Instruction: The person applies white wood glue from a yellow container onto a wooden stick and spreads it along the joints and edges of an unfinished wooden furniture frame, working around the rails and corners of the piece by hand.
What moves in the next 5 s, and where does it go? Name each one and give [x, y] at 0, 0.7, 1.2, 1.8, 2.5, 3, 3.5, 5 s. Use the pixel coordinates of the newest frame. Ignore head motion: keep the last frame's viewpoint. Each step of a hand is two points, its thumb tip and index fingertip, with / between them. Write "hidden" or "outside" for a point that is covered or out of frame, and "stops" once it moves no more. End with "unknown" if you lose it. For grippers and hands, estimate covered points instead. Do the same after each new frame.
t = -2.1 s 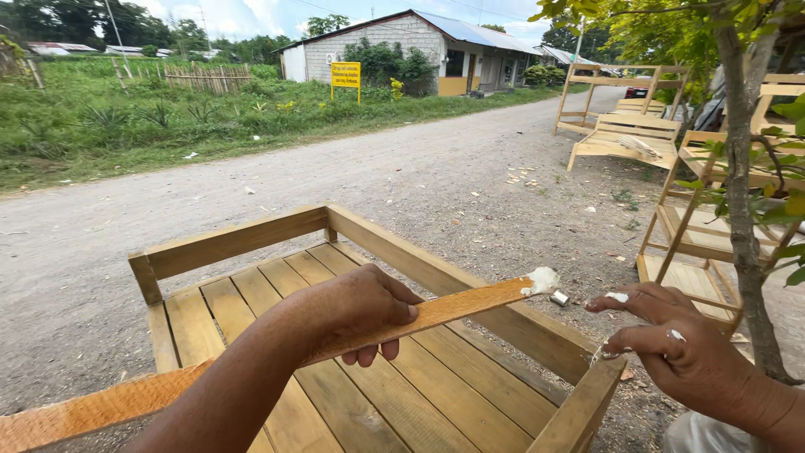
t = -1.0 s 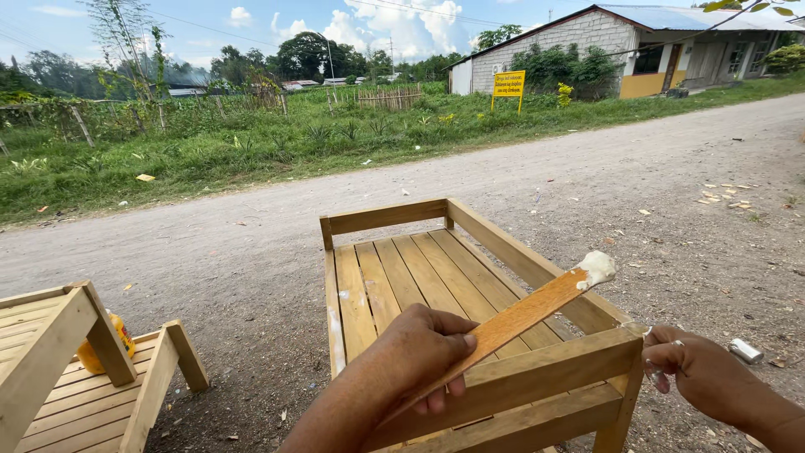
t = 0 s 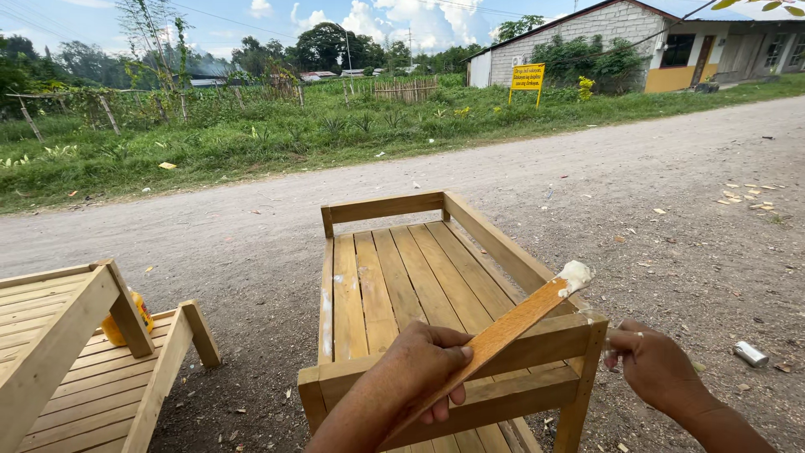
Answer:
long flat wooden glue stick: [478, 351] [504, 365] [511, 375] [515, 383] [518, 377] [517, 377] [511, 383] [496, 392]
left hand: [467, 351]/[472, 348] [495, 364]/[502, 364] [502, 377]/[506, 375] [506, 388]/[506, 381] [509, 378]/[509, 376] [508, 380]/[508, 378] [502, 384]/[499, 380] [490, 396]/[487, 398]
right hand: [621, 346]/[610, 358] [626, 318]/[592, 306] [620, 307]/[585, 309] [625, 318]/[588, 309] [601, 356]/[584, 318] [599, 359]/[580, 325] [577, 370]/[577, 333] [598, 368]/[580, 347]

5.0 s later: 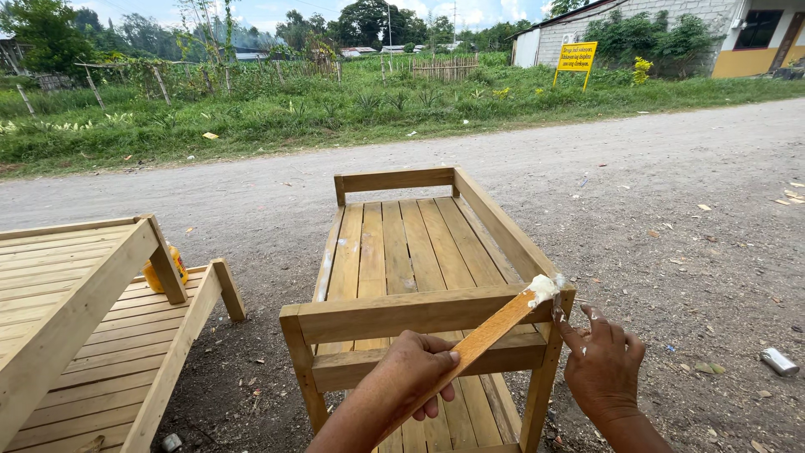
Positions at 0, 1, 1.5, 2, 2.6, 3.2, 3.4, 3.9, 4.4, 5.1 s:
right hand: [580, 346]/[564, 325] [561, 354]/[556, 316] [572, 341]/[558, 309] [570, 358]/[556, 320] [582, 324]/[570, 299] [576, 336]/[560, 315] [563, 350]/[555, 323] [579, 343]/[555, 317] [581, 344]/[557, 322] [582, 345]/[560, 326]

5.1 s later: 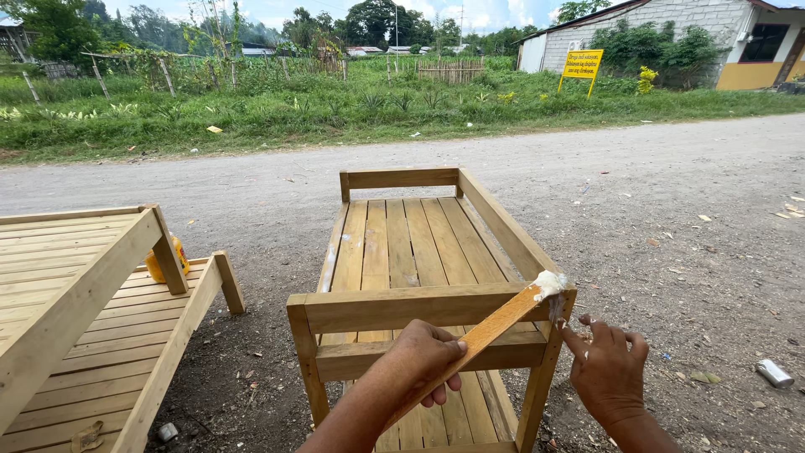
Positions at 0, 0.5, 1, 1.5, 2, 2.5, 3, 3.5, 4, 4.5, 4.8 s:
right hand: [585, 347]/[562, 328] [577, 354]/[557, 335] [579, 355]/[559, 333] [567, 360]/[541, 331] [555, 366]/[543, 336] [546, 366]/[536, 335] [570, 343]/[567, 323] [574, 343]/[571, 322] [548, 367]/[543, 342] [545, 367]/[532, 338] [537, 360]/[538, 337]

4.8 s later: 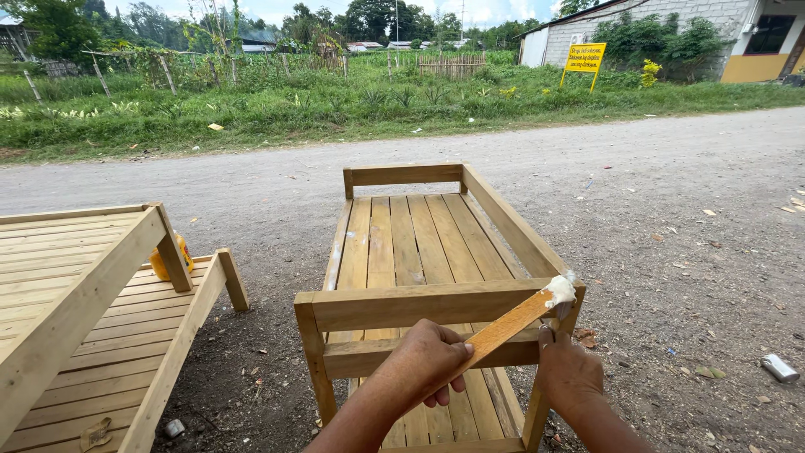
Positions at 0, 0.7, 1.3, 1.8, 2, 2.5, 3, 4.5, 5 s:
long flat wooden glue stick: [479, 345] [467, 347] [447, 334] [441, 338] [456, 343] [475, 356] [473, 366] [484, 362] [490, 362]
left hand: [468, 348]/[468, 362] [456, 350]/[456, 365] [438, 336]/[438, 353] [431, 341]/[431, 352] [445, 346]/[445, 357] [465, 359]/[468, 367] [463, 367]/[465, 376] [473, 361]/[477, 370] [479, 362]/[482, 371]
right hand: [548, 358]/[549, 334] [541, 368]/[551, 345] [547, 359]/[559, 338] [549, 375]/[568, 339] [548, 385]/[562, 347] [559, 384]/[561, 365] [569, 364]/[561, 342] [565, 389]/[557, 361] [557, 392]/[556, 365]

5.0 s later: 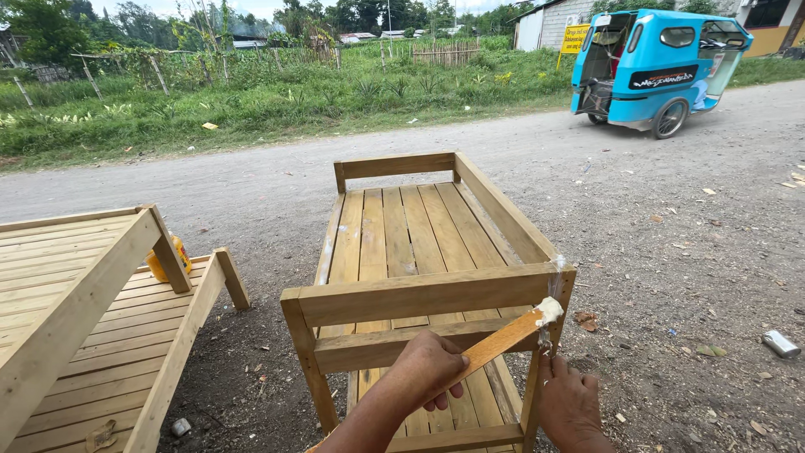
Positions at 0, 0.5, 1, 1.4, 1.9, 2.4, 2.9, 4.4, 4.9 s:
long flat wooden glue stick: [474, 357] [468, 356] [469, 360] [469, 362] [470, 361] [468, 362] [466, 362] [409, 351] [321, 323]
left hand: [462, 359]/[466, 368] [455, 356]/[461, 366] [455, 361]/[461, 370] [456, 364]/[460, 371] [457, 364]/[461, 370] [456, 363]/[460, 369] [454, 364]/[459, 369] [398, 354]/[403, 360] [307, 332]/[315, 332]
right hand: [548, 384]/[547, 356] [552, 381]/[549, 354] [561, 381]/[556, 357] [568, 388]/[555, 364] [567, 388]/[555, 362] [560, 376]/[554, 340] [556, 387]/[552, 351] [473, 359]/[466, 329] [365, 351]/[350, 299]

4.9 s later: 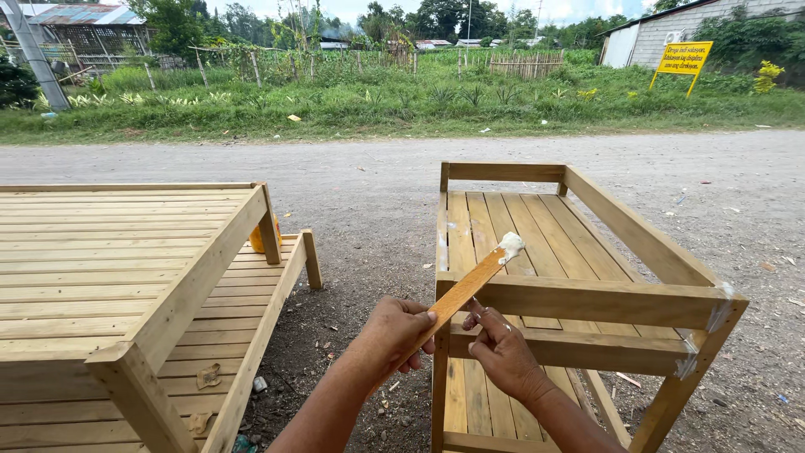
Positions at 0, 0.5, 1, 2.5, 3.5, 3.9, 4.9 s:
long flat wooden glue stick: [441, 311] [422, 302] [427, 301] [438, 302] [435, 298] stops
left hand: [431, 317]/[433, 319] [410, 307]/[414, 309] [417, 306]/[421, 310] [425, 306]/[430, 310] [424, 302]/[426, 306] [426, 298]/[429, 304] [426, 295]/[430, 301]
right hand: [474, 346]/[466, 293] [476, 339]/[468, 288] [483, 337]/[466, 293] [489, 343]/[473, 307] [477, 340]/[459, 312] [480, 327]/[462, 298] [478, 333]/[462, 299]

